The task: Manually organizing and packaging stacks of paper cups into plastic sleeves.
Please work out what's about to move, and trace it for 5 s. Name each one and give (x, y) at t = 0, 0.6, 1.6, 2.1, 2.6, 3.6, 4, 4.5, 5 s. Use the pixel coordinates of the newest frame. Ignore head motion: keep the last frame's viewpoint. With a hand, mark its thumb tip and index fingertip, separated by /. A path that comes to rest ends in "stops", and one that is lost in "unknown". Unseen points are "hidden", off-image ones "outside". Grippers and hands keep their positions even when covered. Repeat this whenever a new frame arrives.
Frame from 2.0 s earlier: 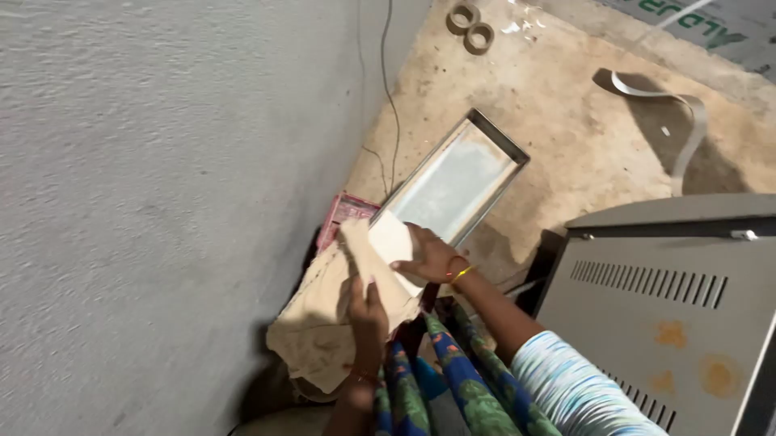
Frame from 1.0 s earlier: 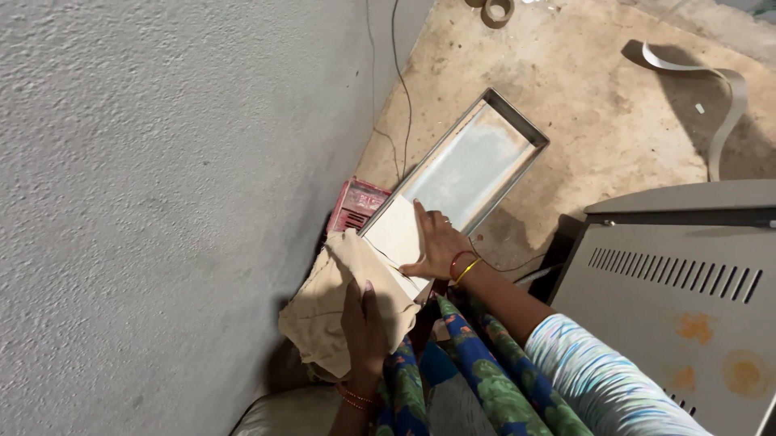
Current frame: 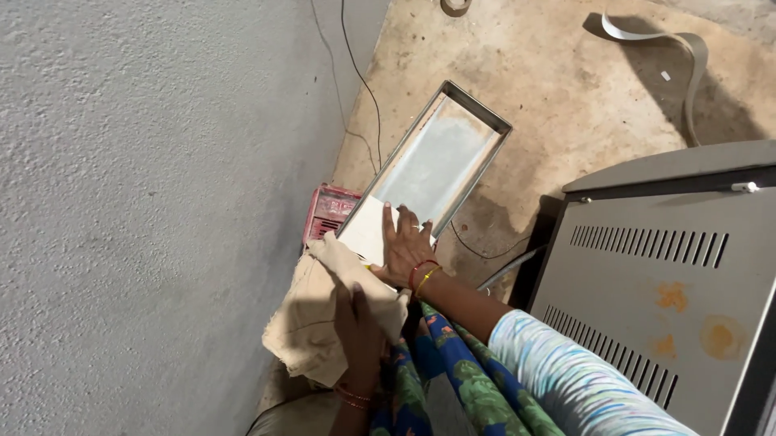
beige cloth: (327, 309) (321, 304) (292, 299) stops
thick stack of paper cup blanks: (369, 236) (431, 207) outside outside outside outside outside outside outside
left hand: (357, 287)/(359, 280) (350, 335)/(326, 331) outside unknown
right hand: (368, 271)/(392, 203) (420, 241)/(469, 170) outside outside outside outside outside outside outside

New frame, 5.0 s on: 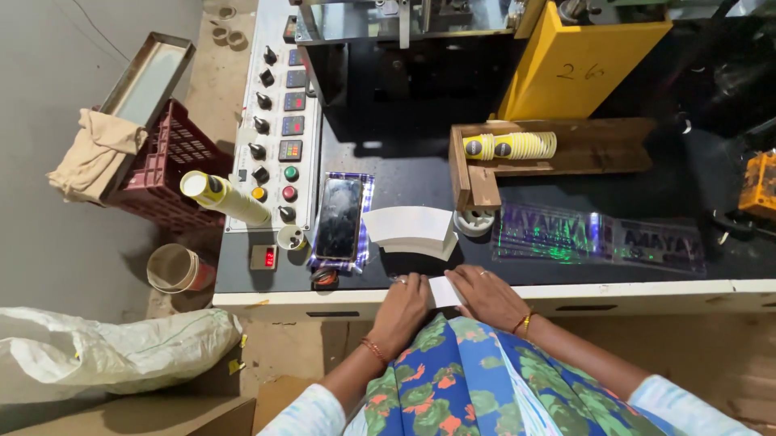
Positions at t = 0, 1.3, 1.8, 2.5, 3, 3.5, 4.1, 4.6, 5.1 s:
bundle of curved white paper blanks: (444, 291) (539, 233) (547, 243) stops
thin batch of white paper blanks: hidden hidden (427, 240) (456, 299) (538, 230) (546, 235) (546, 235) hidden hidden
thin batch of white paper blanks: hidden hidden hidden hidden hidden (449, 290) (476, 275) (546, 235) (546, 235)
left hand: (418, 298)/(419, 277) (394, 242)/(392, 203) (402, 253)/(404, 230) (433, 307)/(433, 299) (388, 226)/(391, 201) (423, 289)/(425, 271) (428, 284)/(435, 267) (389, 230)/(392, 214) (408, 257)/(408, 239)
right hand: (459, 306)/(448, 270) (537, 258)/(558, 238) (449, 266)/(446, 220) (474, 309)/(471, 296) (536, 261)/(563, 238) (464, 306)/(459, 267) (495, 300)/(499, 274) (507, 264)/(502, 246) (486, 281)/(487, 254)

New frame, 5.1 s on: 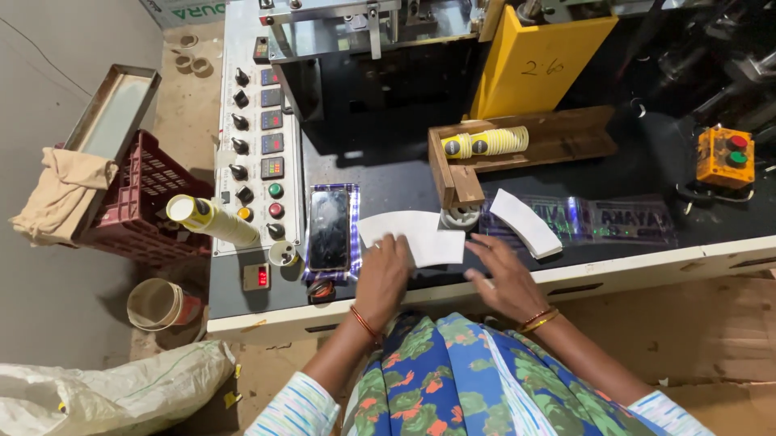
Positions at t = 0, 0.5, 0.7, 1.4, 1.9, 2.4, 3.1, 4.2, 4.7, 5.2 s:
thin batch of white paper blanks: (430, 247) (442, 288) (443, 294) (508, 232) (527, 220) (527, 220) hidden hidden hidden hidden
thin batch of white paper blanks: hidden hidden hidden hidden (426, 240) (444, 292) (521, 215) (524, 225) hidden hidden
thin batch of white paper blanks: hidden hidden hidden hidden hidden hidden hidden (464, 261) (519, 217) (527, 220)
left hand: (398, 259)/(395, 241) (416, 298)/(415, 278) (420, 304)/(418, 291) (388, 244)/(391, 220) (390, 250)/(391, 231) (425, 301)/(423, 295) (377, 233)/(378, 220) (409, 266)/(420, 241) (376, 247)/(377, 225) (419, 305)/(418, 290)
right hand: (476, 273)/(474, 247) (453, 311)/(451, 261) (457, 306)/(448, 276) (516, 264)/(529, 245) (486, 259)/(493, 224) (460, 297)/(453, 278) (522, 244)/(547, 215) (489, 285)/(491, 264) (518, 246)/(541, 212) (462, 304)/(452, 276)

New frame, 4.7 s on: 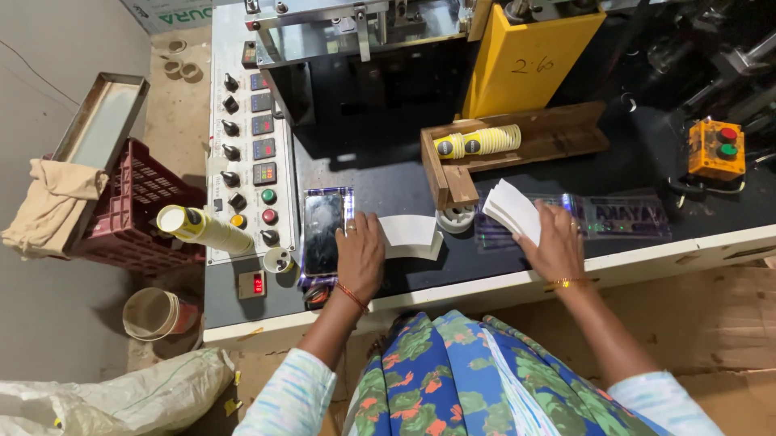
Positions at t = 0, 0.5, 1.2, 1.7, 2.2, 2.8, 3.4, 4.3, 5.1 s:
bundle of curved white paper blanks: (514, 219) (514, 219) (514, 219) (514, 219) (514, 219) (557, 201) (575, 192) (620, 207) (746, 80)
thin batch of white paper blanks: hidden (440, 288) (522, 209) (526, 210) (526, 210) hidden hidden hidden hidden
left hand: (372, 244)/(372, 222) (417, 302)/(416, 287) (372, 237)/(375, 211) (412, 283)/(412, 265) (425, 298)/(423, 291) (532, 204)/(546, 191) (539, 229)/(552, 193) (556, 258)/(557, 212) (633, 151)/(606, 113)
right hand: (514, 240)/(537, 206) (460, 300)/(449, 272) (522, 237)/(541, 217) (464, 291)/(462, 250) (467, 299)/(460, 279) (538, 235)/(560, 205) (538, 236)/(551, 210) (575, 240)/(559, 197) (641, 215)/(694, 183)

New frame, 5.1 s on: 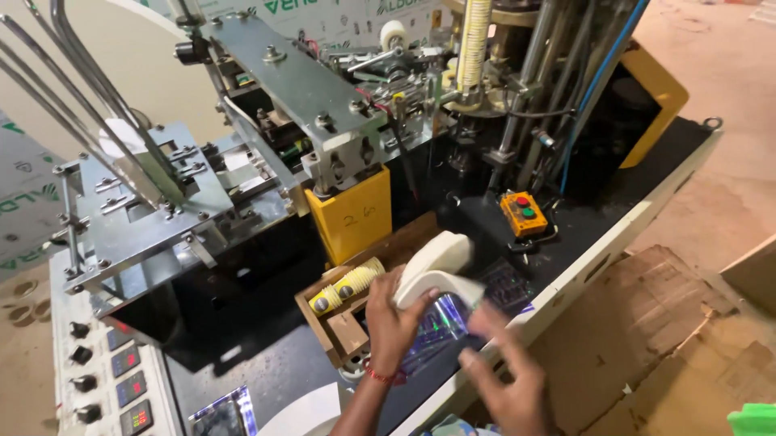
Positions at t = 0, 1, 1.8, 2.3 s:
bundle of curved white paper blanks: (434, 274) (449, 329) (436, 365) (431, 365)
left hand: (436, 292)/(405, 267) (464, 363)/(456, 339) (434, 397)/(421, 353) (422, 385)/(415, 354)
right hand: (464, 345)/(482, 306) (452, 350)/(464, 315) (447, 386)/(438, 348) (450, 379)/(432, 346)

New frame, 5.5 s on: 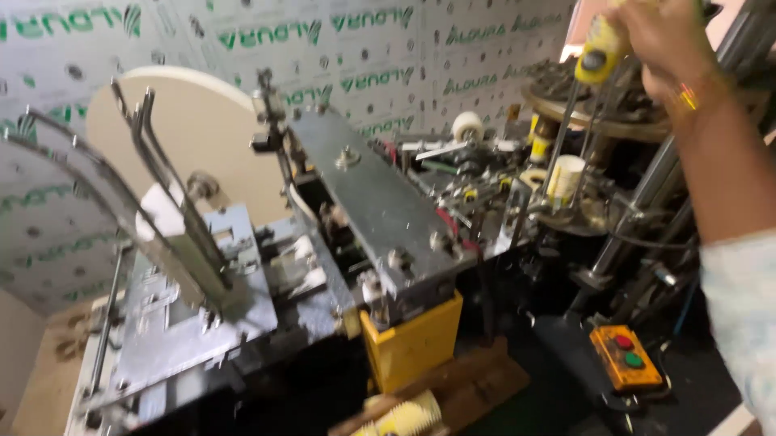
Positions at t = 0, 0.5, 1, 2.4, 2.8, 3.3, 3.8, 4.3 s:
long stack of yellow paper cups: (604, 42) (536, 358) (451, 430) outside stops
right hand: (613, 45)/(631, 15) (474, 393)/(488, 367) outside/(439, 431) outside outside outside outside outside

